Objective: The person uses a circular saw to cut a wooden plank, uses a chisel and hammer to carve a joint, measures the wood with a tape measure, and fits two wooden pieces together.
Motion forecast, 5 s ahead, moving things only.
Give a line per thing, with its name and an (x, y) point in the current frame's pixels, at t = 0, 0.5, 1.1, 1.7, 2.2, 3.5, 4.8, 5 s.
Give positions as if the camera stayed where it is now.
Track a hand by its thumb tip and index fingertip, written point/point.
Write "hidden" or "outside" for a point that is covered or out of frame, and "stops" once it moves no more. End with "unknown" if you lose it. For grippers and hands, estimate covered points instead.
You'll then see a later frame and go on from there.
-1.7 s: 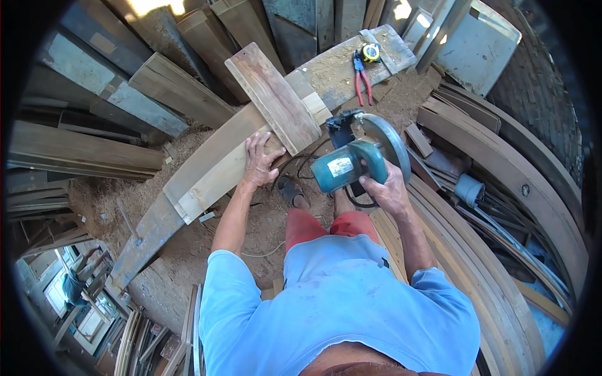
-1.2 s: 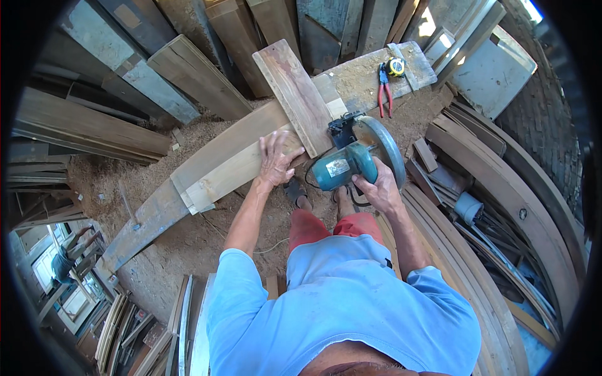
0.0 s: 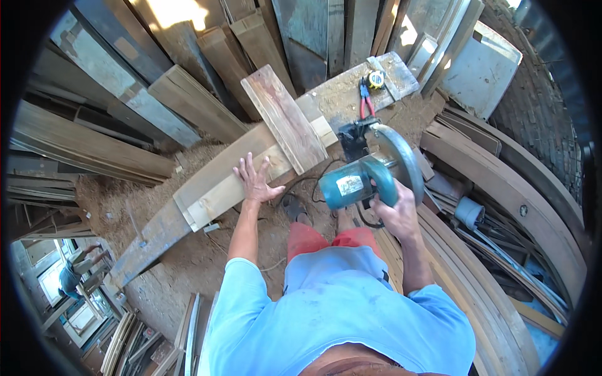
teal circular saw: (372, 174) (351, 185) (319, 176) (310, 170) (305, 162) (357, 178) (317, 176) (311, 173)
right hand: (375, 201)/(375, 188) (353, 206)/(353, 195) (325, 196)/(326, 188) (313, 191)/(310, 180) (308, 183)/(304, 171) (358, 196)/(358, 186) (321, 199)/(319, 190) (314, 196)/(312, 187)

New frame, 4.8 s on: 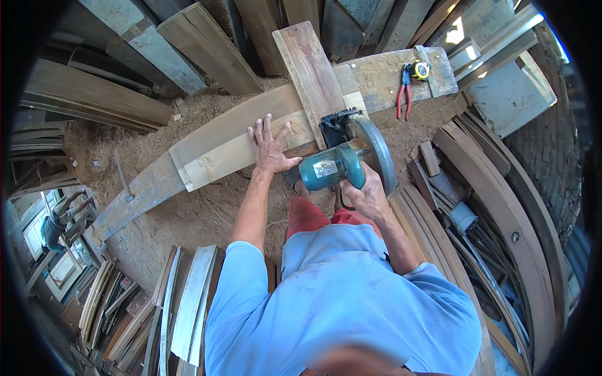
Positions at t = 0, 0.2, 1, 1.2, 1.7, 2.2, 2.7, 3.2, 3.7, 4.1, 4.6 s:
teal circular saw: (346, 158) (341, 153) (332, 133) (332, 131) (333, 130) (378, 172) (384, 166) (382, 166) (355, 158) (369, 159) (394, 160)
right hand: (345, 184)/(345, 173) (340, 179)/(338, 168) (333, 160)/(329, 145) (332, 157)/(328, 144) (331, 152)/(331, 139) (377, 196)/(379, 182) (382, 187)/(384, 176) (381, 188)/(383, 176) (355, 183)/(355, 170) (373, 184)/(375, 175) (394, 180)/(398, 171)

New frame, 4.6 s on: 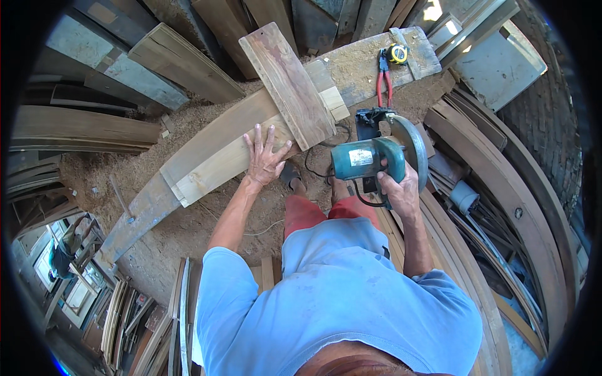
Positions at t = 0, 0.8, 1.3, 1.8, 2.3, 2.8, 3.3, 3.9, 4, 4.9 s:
teal circular saw: (378, 153) (361, 152) (350, 153) (333, 156) (319, 149) (312, 136) (307, 129) (305, 124) (305, 124) (323, 155)
left hand: (281, 164)/(291, 144) (282, 163)/(291, 144) (283, 163)/(271, 127) stops
right hand: (380, 174)/(383, 163) (363, 178)/(365, 166) (352, 175)/(354, 161) (338, 182)/(338, 171) (323, 178)/(319, 166) (315, 164)/(311, 152) (309, 156)/(306, 144) (307, 149)/(302, 136) (307, 149)/(302, 136) (326, 182)/(324, 170)

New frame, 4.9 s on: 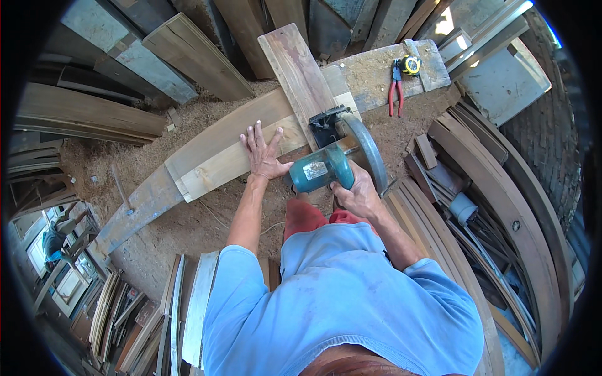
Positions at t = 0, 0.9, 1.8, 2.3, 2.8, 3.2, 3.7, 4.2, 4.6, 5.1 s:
teal circular saw: (335, 158) (390, 170) (378, 166) (374, 168) (373, 165) (345, 157) (330, 145) (316, 121) (312, 112) (307, 104)
right hand: (336, 185)/(335, 173) (390, 193)/(391, 180) (378, 188)/(380, 177) (374, 189)/(375, 178) (373, 191)/(373, 178) (345, 182)/(346, 171) (330, 172)/(326, 160) (319, 146)/(315, 132) (315, 135)/(312, 125) (311, 127)/(309, 119)

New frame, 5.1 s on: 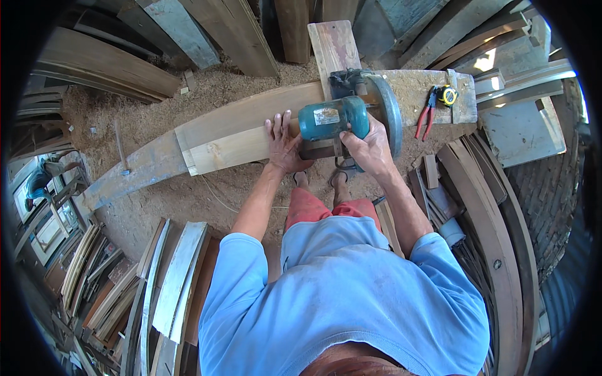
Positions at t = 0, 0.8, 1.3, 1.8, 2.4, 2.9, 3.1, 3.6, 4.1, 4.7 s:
teal circular saw: (348, 111) (347, 96) (339, 85) (336, 63) (408, 190) (390, 194) (389, 189) (381, 176) stops
left hand: (309, 161)/(310, 126) (311, 162)/(311, 125) (309, 162)/(310, 124) (304, 159)/(306, 119) (304, 155)/(307, 119) (292, 155)/(300, 117) (294, 157)/(300, 119) (297, 166)/(307, 131) (300, 168)/(305, 130) (300, 164)/(302, 127)
right hand: (346, 135)/(346, 126) (342, 114)/(344, 109) (335, 98)/(339, 91) (336, 72)/(343, 71) (411, 207)/(416, 197) (393, 198)/(398, 195) (388, 194)/(394, 190) (375, 180)/(380, 176) (377, 170)/(380, 167) (376, 156)/(376, 158)

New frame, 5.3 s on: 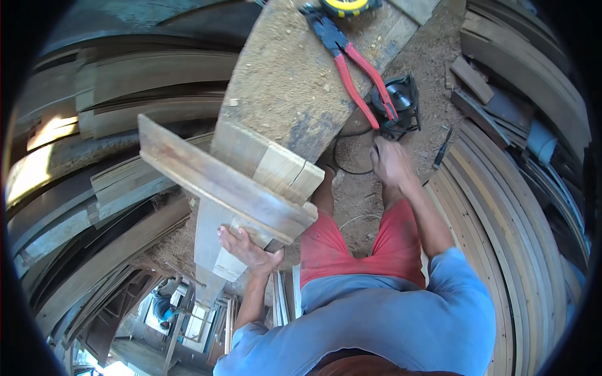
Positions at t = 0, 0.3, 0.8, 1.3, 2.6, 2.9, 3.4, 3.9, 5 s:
short reddish wooden guide board: (226, 183) (226, 183) (226, 183) (226, 183) (195, 280) (196, 277) (196, 277) hidden hidden
dark-handled chisel: (442, 150) (442, 150) (442, 150) (442, 150) (442, 150) (442, 150) (442, 150) (442, 150) (451, 179)
left hand: (279, 239)/(240, 227) (284, 231)/(244, 217) (288, 230)/(249, 215) (286, 228)/(247, 214) (242, 279)/(235, 279) (239, 273)/(232, 274) (255, 204)/(234, 184) (253, 189)/(222, 154) (250, 172)/(209, 151)
right hand: (376, 152)/(377, 150) (293, 166)/(302, 141) (298, 156)/(316, 137) (276, 154)/(295, 124) (327, 143)/(347, 114) (326, 150)/(342, 116) (414, 181)/(419, 177) (424, 177)/(426, 174) (433, 216)/(446, 192)

